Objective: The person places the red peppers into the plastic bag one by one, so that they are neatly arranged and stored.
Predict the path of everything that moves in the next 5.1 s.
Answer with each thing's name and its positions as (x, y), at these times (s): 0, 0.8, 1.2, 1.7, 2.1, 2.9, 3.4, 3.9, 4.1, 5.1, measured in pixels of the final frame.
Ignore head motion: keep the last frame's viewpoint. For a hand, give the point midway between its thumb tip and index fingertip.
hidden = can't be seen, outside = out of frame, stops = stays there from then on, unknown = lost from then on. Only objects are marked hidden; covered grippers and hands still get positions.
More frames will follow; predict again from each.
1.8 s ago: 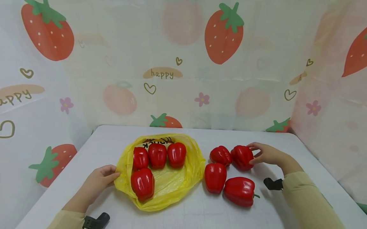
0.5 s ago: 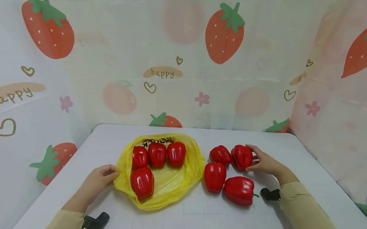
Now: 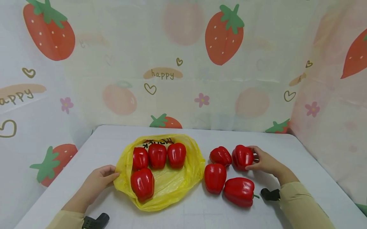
red bell pepper: (243, 157) (245, 144) (240, 135) (225, 133) (211, 135) (182, 142) (172, 152) (164, 162) (164, 164) (160, 173)
right hand: (239, 154) (241, 142) (236, 134) (223, 132) (210, 134) (183, 140) (172, 149) (167, 157) (166, 159) (161, 167)

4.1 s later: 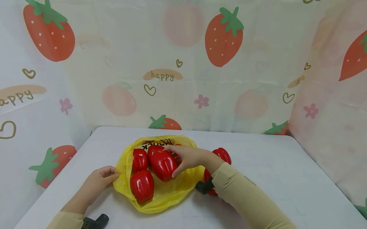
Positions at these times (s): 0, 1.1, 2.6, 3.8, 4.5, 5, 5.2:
red bell pepper: (163, 165) (159, 174) (162, 182) stops
right hand: (166, 160) (161, 168) (166, 166) (205, 152) (228, 162) (235, 174) (235, 179)

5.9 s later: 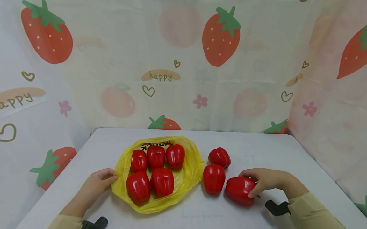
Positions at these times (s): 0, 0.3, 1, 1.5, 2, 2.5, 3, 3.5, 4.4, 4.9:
red bell pepper: (241, 191) (242, 185) (243, 176) (240, 173) (240, 173) (239, 173) (240, 174) (241, 169) stops
right hand: (236, 183) (238, 177) (240, 168) (242, 163) (241, 163) (238, 168) (235, 166) (239, 164) stops

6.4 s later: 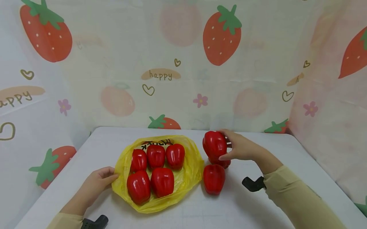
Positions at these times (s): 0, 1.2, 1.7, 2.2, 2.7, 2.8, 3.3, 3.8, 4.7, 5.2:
red bell pepper: (214, 145) (184, 169) (181, 171) (178, 175) (178, 177) stops
right hand: (213, 143) (183, 165) (181, 167) (178, 172) (178, 174) (178, 174) (178, 176) (178, 176) (187, 161) (205, 146)

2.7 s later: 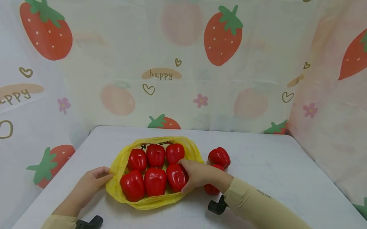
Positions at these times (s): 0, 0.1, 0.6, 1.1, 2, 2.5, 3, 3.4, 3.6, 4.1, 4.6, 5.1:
right hand: (178, 174) (177, 174) (178, 176) (178, 176) (187, 161) (205, 146) (215, 147) (215, 151) (216, 153) stops

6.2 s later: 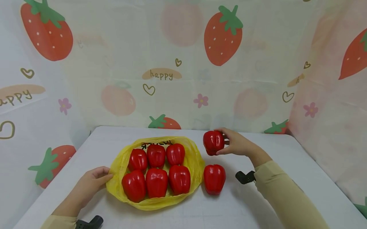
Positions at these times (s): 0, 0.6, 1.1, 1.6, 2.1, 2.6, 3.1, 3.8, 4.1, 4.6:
red bell pepper: (214, 142) (193, 141) (171, 145) (152, 150) (145, 152) (143, 153) (141, 155) (147, 162) stops
right hand: (210, 140) (191, 140) (170, 143) (154, 148) (147, 148) (144, 150) (143, 153) (145, 152) (149, 148) (163, 140)

